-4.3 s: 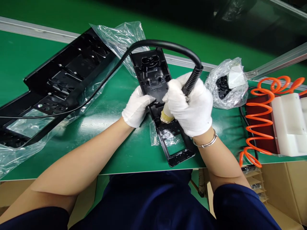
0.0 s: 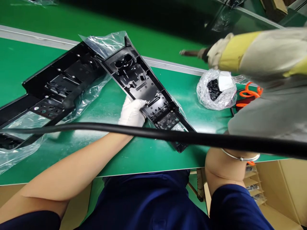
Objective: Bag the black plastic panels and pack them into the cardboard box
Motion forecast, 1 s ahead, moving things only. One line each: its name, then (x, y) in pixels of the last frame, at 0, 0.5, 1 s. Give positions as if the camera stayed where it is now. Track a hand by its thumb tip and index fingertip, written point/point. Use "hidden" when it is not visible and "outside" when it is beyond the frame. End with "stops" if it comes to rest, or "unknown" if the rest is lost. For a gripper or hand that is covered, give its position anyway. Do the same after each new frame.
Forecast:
narrow black plastic panel: (146, 95) (149, 103) (153, 114)
left hand: (149, 102)/(144, 88) (148, 106)/(139, 95) (144, 115)/(145, 111)

